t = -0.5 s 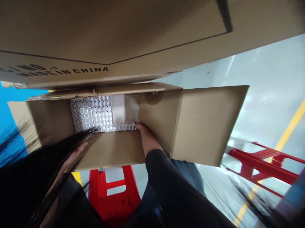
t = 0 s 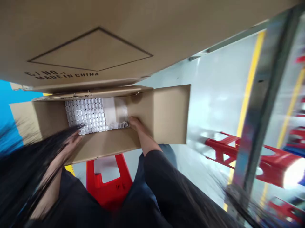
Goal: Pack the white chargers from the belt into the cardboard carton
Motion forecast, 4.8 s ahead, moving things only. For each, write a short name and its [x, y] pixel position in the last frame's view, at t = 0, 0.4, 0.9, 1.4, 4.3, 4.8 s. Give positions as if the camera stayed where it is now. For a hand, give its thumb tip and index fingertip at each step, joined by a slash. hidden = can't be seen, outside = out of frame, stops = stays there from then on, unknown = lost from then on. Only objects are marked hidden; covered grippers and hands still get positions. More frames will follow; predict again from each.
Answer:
left hand: [81, 136]/[80, 132] [83, 137]/[83, 135] [98, 160]/[99, 152] [98, 154]/[100, 148] [87, 152]/[87, 146] [86, 159]/[89, 154]

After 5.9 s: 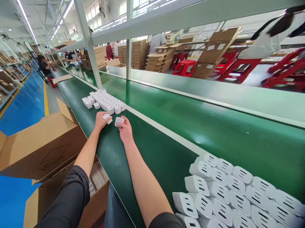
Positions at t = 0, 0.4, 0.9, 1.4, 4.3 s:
white charger: [119, 122] [114, 124] [84, 149] [74, 194] hidden
row of three white chargers: [107, 118] [85, 144] [49, 208] [61, 212] hidden
left hand: [110, 117]/[107, 114] [75, 142]/[83, 137] [40, 210]/[47, 200] [48, 211]/[58, 202] unknown
right hand: [118, 124]/[120, 118] [116, 121]/[113, 120] [82, 153]/[83, 148] [70, 195]/[70, 192] [104, 184]/[103, 183]

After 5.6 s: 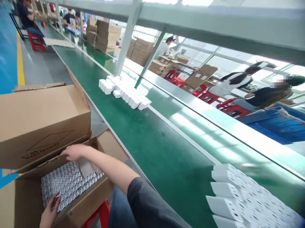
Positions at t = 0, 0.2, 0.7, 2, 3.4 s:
bunch of white chargers: hidden hidden [136, 102] [142, 111] [148, 113]
right hand: [67, 158]/[61, 157] [90, 132]/[83, 130] [114, 120]/[110, 121] [150, 114]/[147, 105] [160, 122]/[153, 112]

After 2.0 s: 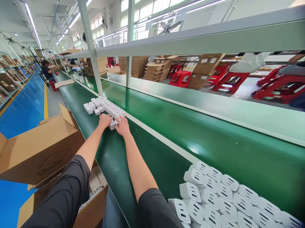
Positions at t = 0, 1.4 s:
right hand: [118, 125]/[116, 118] [124, 131]/[118, 123]

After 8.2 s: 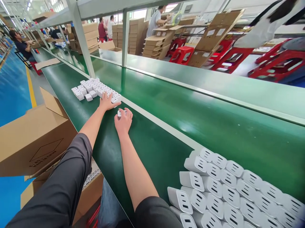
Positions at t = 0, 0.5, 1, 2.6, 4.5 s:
bunch of white chargers: [112, 98] [108, 111] [108, 117] [77, 169] hidden
left hand: [119, 103]/[111, 93] [113, 117]/[109, 104] [112, 126]/[111, 106] [45, 196]/[49, 188] [60, 187]/[61, 185]
right hand: [119, 115]/[119, 109] [122, 112]/[120, 106] [126, 111]/[121, 103] [76, 172]/[77, 161] [65, 156]/[61, 155]

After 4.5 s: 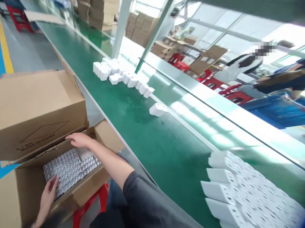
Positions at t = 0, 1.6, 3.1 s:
row of four white chargers: [158, 110] [155, 107] [148, 107]
left hand: [59, 178]/[58, 176] [162, 98]/[152, 96] [152, 93]/[141, 84]
right hand: [72, 142]/[65, 141] [102, 120]/[97, 116] [120, 114]/[114, 110]

